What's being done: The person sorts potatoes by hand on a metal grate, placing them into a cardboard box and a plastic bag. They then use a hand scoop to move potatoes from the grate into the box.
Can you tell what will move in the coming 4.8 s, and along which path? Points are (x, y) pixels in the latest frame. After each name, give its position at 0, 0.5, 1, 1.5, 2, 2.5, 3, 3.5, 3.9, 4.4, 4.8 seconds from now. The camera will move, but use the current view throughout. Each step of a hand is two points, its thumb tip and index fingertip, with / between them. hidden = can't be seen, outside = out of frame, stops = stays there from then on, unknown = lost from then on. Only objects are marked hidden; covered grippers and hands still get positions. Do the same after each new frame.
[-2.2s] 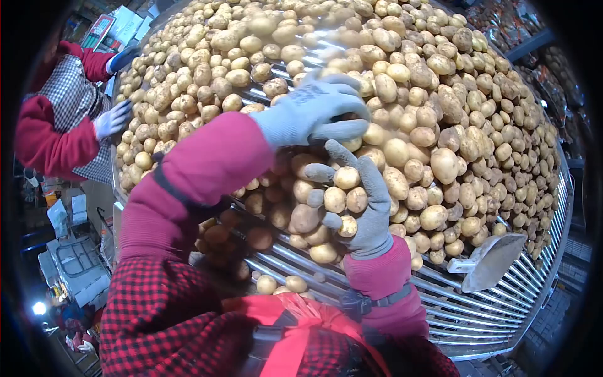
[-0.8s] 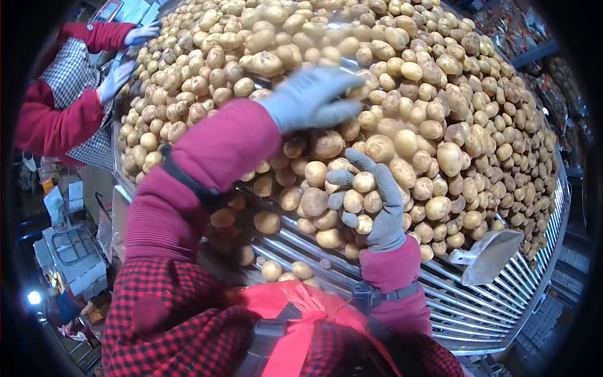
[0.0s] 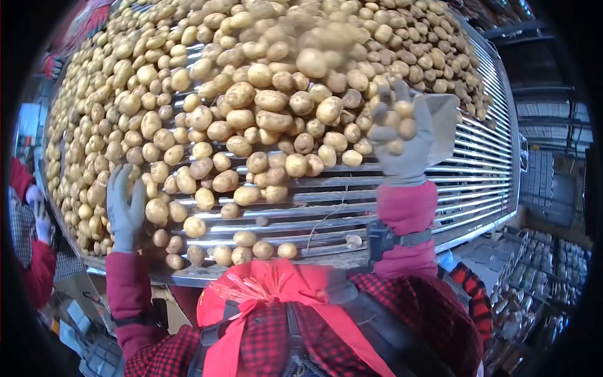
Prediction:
metal hand scoop: (439, 127) (418, 130) (436, 136) (439, 151) stops
handful of four small potatoes: (399, 123) (419, 130) (423, 137) (427, 144) (430, 150) stops
large blemished potato: hidden hidden (124, 194) (108, 220) (133, 246) (170, 229) (191, 227) (186, 234) (190, 240) (133, 237) hidden
left hand: (138, 184)/(131, 166) (138, 189)/(124, 165) (138, 191)/(110, 168) (90, 218)/(99, 193) (136, 237)/(129, 228) (166, 243)/(149, 199) (205, 237)/(174, 211) (208, 241)/(175, 210) (208, 244)/(178, 220) (135, 237)/(120, 222) (189, 223)/(170, 200)
right hand: (419, 101)/(401, 83) (427, 133)/(429, 114) (424, 171)/(427, 160) (358, 164)/(348, 145) (231, 219)/(218, 209) (182, 217)/(171, 212) (190, 245)/(173, 204) (193, 183)/(187, 165) (180, 229)/(172, 200) (225, 189)/(214, 188) (258, 170)/(244, 166)

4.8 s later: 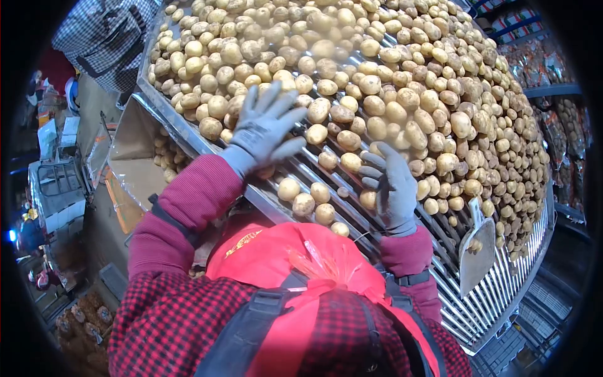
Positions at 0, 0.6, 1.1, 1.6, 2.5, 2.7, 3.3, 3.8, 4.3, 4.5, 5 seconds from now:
small greenish potato: hidden hidden hidden hidden hidden (380, 171) (354, 146) (363, 156) (383, 196) (358, 212) (182, 276)
left hand: (298, 140)/(304, 110) (252, 55)/(254, 31) (333, 136)/(350, 123) (338, 166)/(345, 153) (363, 182)/(389, 171) (362, 177)/(385, 166) (351, 158)/(362, 137) (361, 170)/(369, 145) (373, 213)/(394, 204) (352, 232)/(370, 223) (186, 275)/(176, 271)
right hand: (394, 155)/(379, 145) (443, 144)/(457, 132) (415, 132)/(434, 116) (404, 209)/(412, 196) (407, 218)/(413, 202) (406, 205)/(415, 190) (384, 190)/(386, 179) (408, 192)/(388, 188) (392, 182)/(364, 183) (345, 185)/(323, 167) (333, 186)/(308, 180)

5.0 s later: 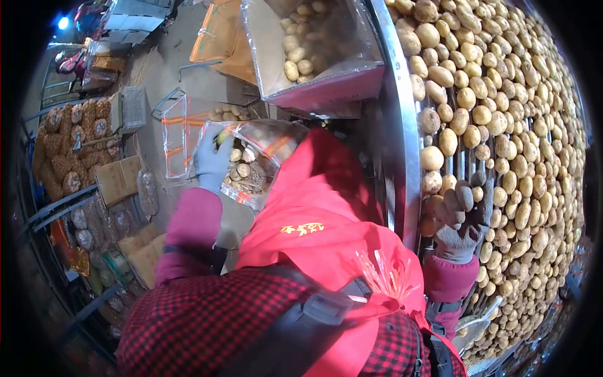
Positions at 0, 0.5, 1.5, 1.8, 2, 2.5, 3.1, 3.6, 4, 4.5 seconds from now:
small brown potato: hidden hidden (441, 291) (345, 120) (251, 150) hidden hidden hidden hidden hidden
handful of small potatoes: hidden (496, 231) (432, 331) (440, 315) (451, 301) (448, 305) (450, 309) (457, 308) (456, 313) (455, 312)
left hand: (228, 140)/(221, 128) (214, 127)/(216, 121) (435, 295)/(443, 297) (366, 129)/(369, 103) (262, 151)/(257, 139) (471, 226)/(484, 219) (478, 274)/(487, 272) (468, 237)/(485, 246) (478, 211)/(485, 207) (491, 204)/(498, 203)
right hand: (486, 194)/(477, 172) (511, 233)/(508, 208) (444, 336)/(449, 319) (448, 316)/(454, 300) (449, 301)/(464, 282) (453, 306)/(461, 290) (472, 311)/(469, 297) stops

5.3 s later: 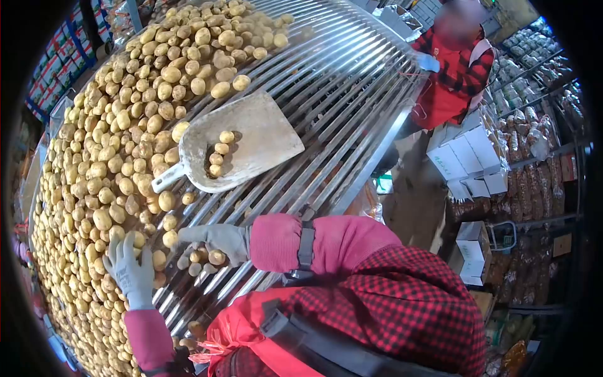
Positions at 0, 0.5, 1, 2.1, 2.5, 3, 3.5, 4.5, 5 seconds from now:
metal hand scoop: (237, 144) (237, 144) (237, 144) (237, 144) (237, 144) (237, 144) (237, 144) (237, 144) (212, 156)
handful of small potatoes: (207, 256) (209, 256) (209, 253) (236, 240) (191, 259) (197, 245) (199, 248) (208, 203) (214, 176)
left hand: (143, 249)/(131, 235) (122, 324)/(112, 321) (152, 221)/(140, 228) (185, 215)/(183, 208) (119, 226)/(109, 220) (148, 279)/(137, 270) (163, 260)/(150, 247) (184, 209)/(185, 179) (196, 306)/(189, 291)
right hand: (179, 232)/(178, 253) (184, 240)/(175, 250) (181, 231)/(175, 248) (205, 217)/(198, 236) (166, 241)/(164, 262) (175, 228)/(169, 245) (178, 232)/(172, 240) (202, 168)/(190, 179) (206, 146)/(202, 133)

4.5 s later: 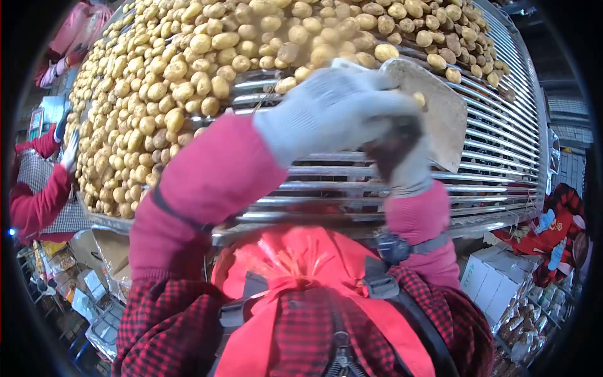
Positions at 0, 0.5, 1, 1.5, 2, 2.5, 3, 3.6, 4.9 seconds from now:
metal hand scoop: (435, 113) (405, 103) (412, 103) stops
handful of small potatoes: (376, 131) (406, 121) (406, 121) (406, 121) hidden hidden hidden hidden hidden
cut yellow potato: hidden hidden (171, 184) (161, 204) (175, 303) (218, 316) hidden hidden hidden
few small yellow potatoes: hidden hidden hidden (243, 179) (245, 169) (252, 163) (260, 146) (267, 154) (270, 135)
left hand: (380, 121)/(414, 106) (255, 190)/(265, 174) (168, 188)/(162, 167) (171, 209)/(141, 188) (173, 306)/(167, 301) (212, 320)/(215, 311) (178, 311)/(173, 308) (174, 102)/(173, 84) (220, 69)/(216, 68)
right hand: (409, 106)/(385, 99) (435, 101)/(431, 85) (256, 187)/(244, 168) (236, 187)/(229, 176) (239, 170)/(234, 159) (244, 162)/(238, 150) (253, 133)/(242, 140) (263, 125)/(248, 137) (275, 109)/(252, 122)

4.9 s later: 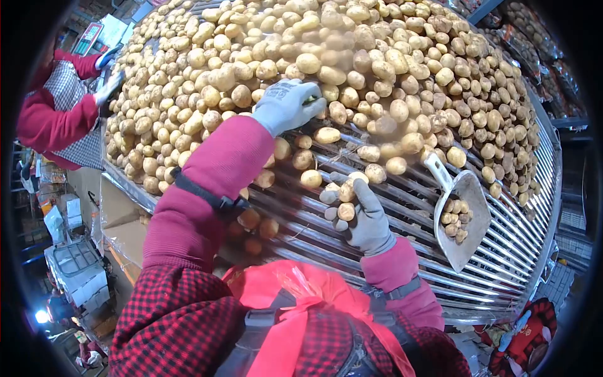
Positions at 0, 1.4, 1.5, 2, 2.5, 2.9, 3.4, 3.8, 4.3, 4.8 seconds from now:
small dark green potato: (309, 99) (272, 158) (273, 167) (279, 220) (254, 218) (202, 279) (196, 310) hidden hidden hidden
left hand: (318, 105)/(312, 99) (283, 158)/(286, 150) (272, 155)/(280, 144) (280, 211)/(296, 200) (254, 224)/(274, 205) (206, 277)/(213, 261) (200, 302)/(194, 301) (164, 237)/(151, 219) (347, 140)/(365, 120) (360, 125)/(363, 117)
right hand: (361, 179)/(333, 178) (370, 142)/(379, 128) (371, 136)/(381, 126) (359, 141)/(366, 133) (260, 223)/(252, 199) (220, 282)/(192, 275) (244, 250)/(230, 235) (314, 171)/(319, 160) (378, 168)/(384, 150) (383, 125)/(391, 116)

